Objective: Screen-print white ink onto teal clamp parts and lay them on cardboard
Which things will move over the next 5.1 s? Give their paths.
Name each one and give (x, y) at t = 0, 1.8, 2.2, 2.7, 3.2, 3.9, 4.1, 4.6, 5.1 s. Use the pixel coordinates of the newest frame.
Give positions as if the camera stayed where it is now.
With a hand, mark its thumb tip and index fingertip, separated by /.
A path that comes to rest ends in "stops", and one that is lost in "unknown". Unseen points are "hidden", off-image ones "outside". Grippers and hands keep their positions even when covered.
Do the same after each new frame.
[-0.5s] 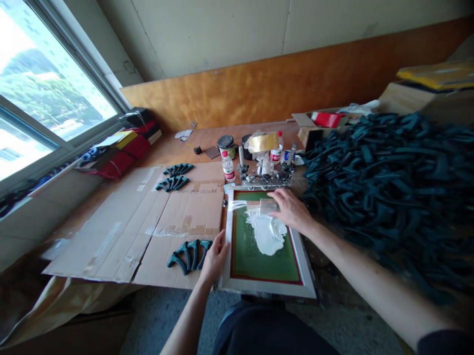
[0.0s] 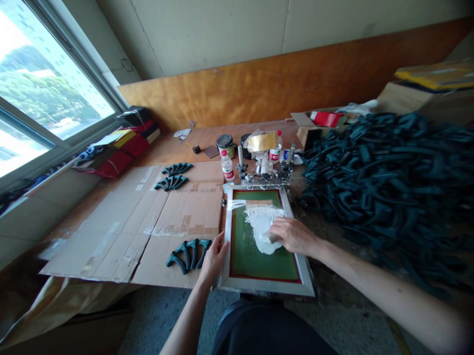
small ink squeegee: (275, 235) (270, 162) (270, 162) (270, 162) (270, 162) hidden hidden hidden hidden
white wiping cloth: hidden hidden hidden hidden hidden hidden (316, 247) (318, 235) (284, 244)
teal clamp part: hidden (261, 230) hidden hidden hidden (237, 246) (226, 259) (242, 259) (277, 261)
left hand: (228, 242)/(225, 233) (273, 239)/(271, 243) unknown
right hand: (277, 238)/(275, 242) (306, 203)/(302, 206) (299, 175)/(296, 178) unknown

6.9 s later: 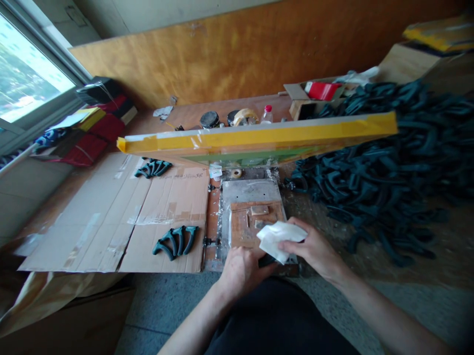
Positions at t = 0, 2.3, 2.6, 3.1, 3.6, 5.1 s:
small ink squeegee: (259, 140) (259, 140) (259, 140) (259, 140) hidden (250, 226)
teal clamp part: (268, 259) hidden (304, 192) hidden hidden hidden
teal clamp part: hidden hidden hidden (364, 186) (255, 219) hidden
right hand: (278, 240)/(282, 233) (301, 198)/(297, 199) (359, 185)/(344, 182) (356, 190)/(355, 180) (266, 222)/(251, 216) (262, 226)/(257, 229)

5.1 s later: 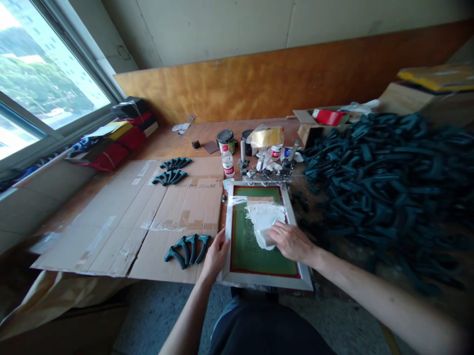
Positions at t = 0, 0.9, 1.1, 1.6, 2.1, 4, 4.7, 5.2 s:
green mesh printing screen with metal frame: (263, 234) (273, 221) (281, 161) (276, 167) (276, 167) (276, 167) (280, 168) (263, 235)
small ink squeegee: (268, 237) (268, 171) (268, 171) (268, 171) (268, 171) (268, 171) (268, 190) (267, 204)
bunch of teal clamp parts: (189, 249) (189, 249) (189, 249) (189, 249) (189, 249) (163, 191) (167, 195) (167, 195)
teal clamp part: hidden hidden (272, 232) (217, 251) (168, 261) (148, 193) (152, 198) (152, 198)
teal clamp part: hidden hidden hidden hidden (318, 220) hidden (275, 231) hidden
left hand: (228, 239)/(225, 229) (213, 210)/(223, 210) (208, 169)/(220, 172) (221, 248)/(225, 253) (177, 255)/(181, 269) (176, 199)/(169, 191) (201, 170)/(221, 184) (229, 242)/(223, 228)
right hand: (279, 237)/(274, 240) (293, 180)/(294, 170) (286, 219)/(293, 220) (291, 245)/(283, 246) (327, 231)/(318, 215) unknown

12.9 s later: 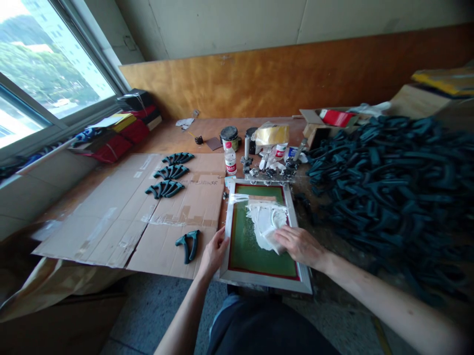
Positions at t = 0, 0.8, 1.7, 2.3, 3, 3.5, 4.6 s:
green mesh printing screen with metal frame: (263, 232) (268, 236) (280, 161) (280, 161) (268, 236) (283, 160) (283, 160)
small ink squeegee: (275, 240) (272, 195) hidden hidden (270, 200) (280, 230) hidden
teal clamp part: hidden hidden (217, 241) (187, 255) stops
teal clamp part: hidden hidden hidden (287, 232) hidden hidden (276, 228)
left hand: (228, 238)/(225, 227) (225, 230)/(223, 220) (211, 239)/(215, 245) unknown
right hand: (284, 240)/(277, 243) (275, 194)/(273, 179) (303, 229)/(294, 228) (284, 231)/(279, 224) (286, 201)/(287, 186) (280, 238)/(280, 244) (277, 230)/(282, 234)

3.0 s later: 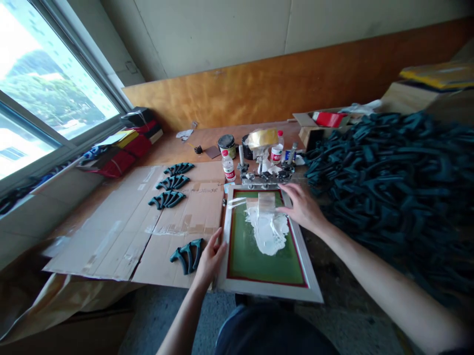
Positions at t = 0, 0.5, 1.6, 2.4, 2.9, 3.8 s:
green mesh printing screen with metal frame: (264, 240) (270, 165) (270, 165) (270, 165) (270, 165) (275, 183)
small ink squeegee: (267, 204) (277, 234) hidden hidden hidden (268, 167)
teal clamp part: hidden hidden (268, 231) (175, 261) (179, 277) (179, 277)
teal clamp part: hidden hidden hidden hidden (338, 237) (271, 235)
left hand: (225, 242)/(222, 231) (227, 244)/(223, 234) (235, 211)/(243, 217) (178, 264)/(180, 267) unknown
right hand: (282, 205)/(282, 189) (278, 242)/(279, 248) (276, 234)/(281, 237) (335, 221)/(327, 220) (351, 248)/(338, 245) (286, 239)/(272, 233)

